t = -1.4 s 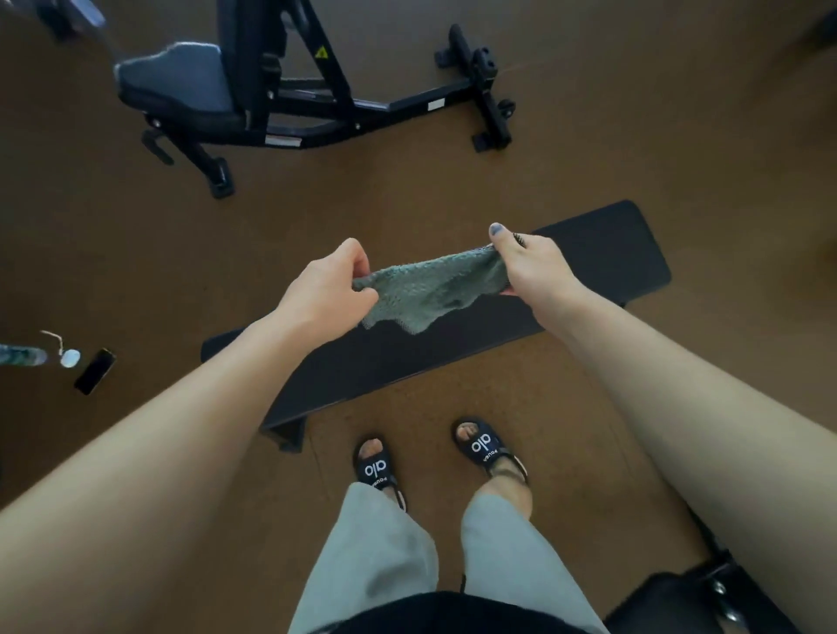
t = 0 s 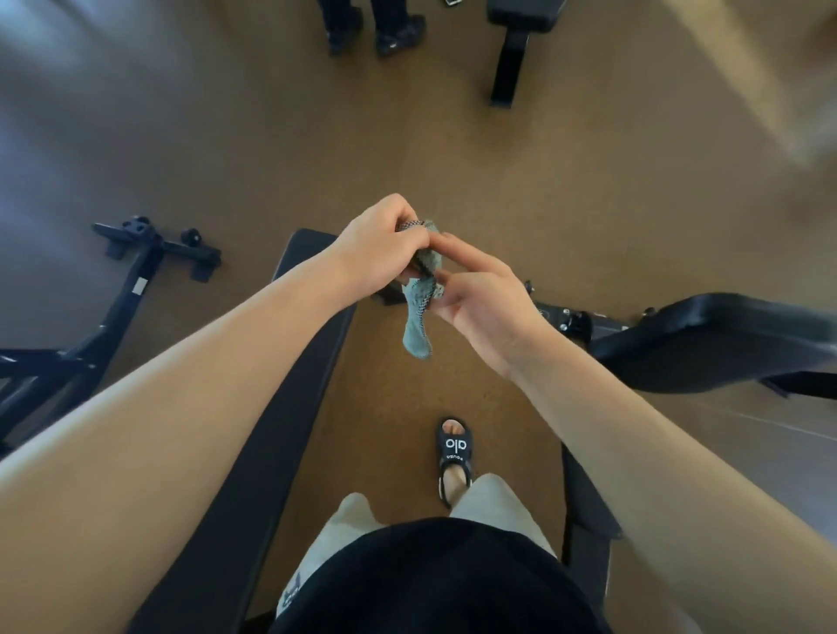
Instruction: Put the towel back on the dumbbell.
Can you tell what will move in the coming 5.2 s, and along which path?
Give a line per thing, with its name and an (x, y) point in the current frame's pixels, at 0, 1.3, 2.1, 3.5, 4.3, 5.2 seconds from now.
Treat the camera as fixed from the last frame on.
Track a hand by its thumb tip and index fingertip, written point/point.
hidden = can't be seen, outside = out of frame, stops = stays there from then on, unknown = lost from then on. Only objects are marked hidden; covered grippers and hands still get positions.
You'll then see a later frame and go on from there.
small gray-green towel: (420, 285) (564, 186) (804, 138) outside outside outside
left hand: (424, 233)/(417, 238) (543, 132)/(565, 119) (812, 112)/(812, 94) outside outside outside
right hand: (444, 306)/(412, 245) (571, 172)/(571, 198) (801, 156)/(799, 185) outside outside outside

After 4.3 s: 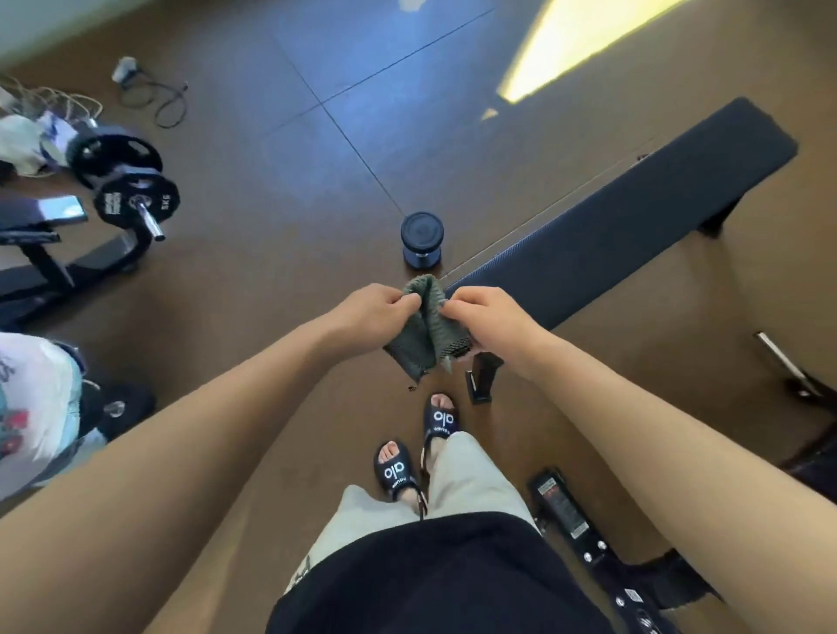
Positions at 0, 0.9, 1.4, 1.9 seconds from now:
small gray-green towel: (426, 328) (390, 158) (406, 211) (421, 233)
left hand: (418, 292)/(407, 327) (371, 131)/(383, 133) (393, 190)/(401, 193) (416, 224)/(423, 219)
right hand: (441, 301)/(439, 321) (397, 166)/(402, 160) (415, 207)/(417, 210) (430, 231)/(438, 231)

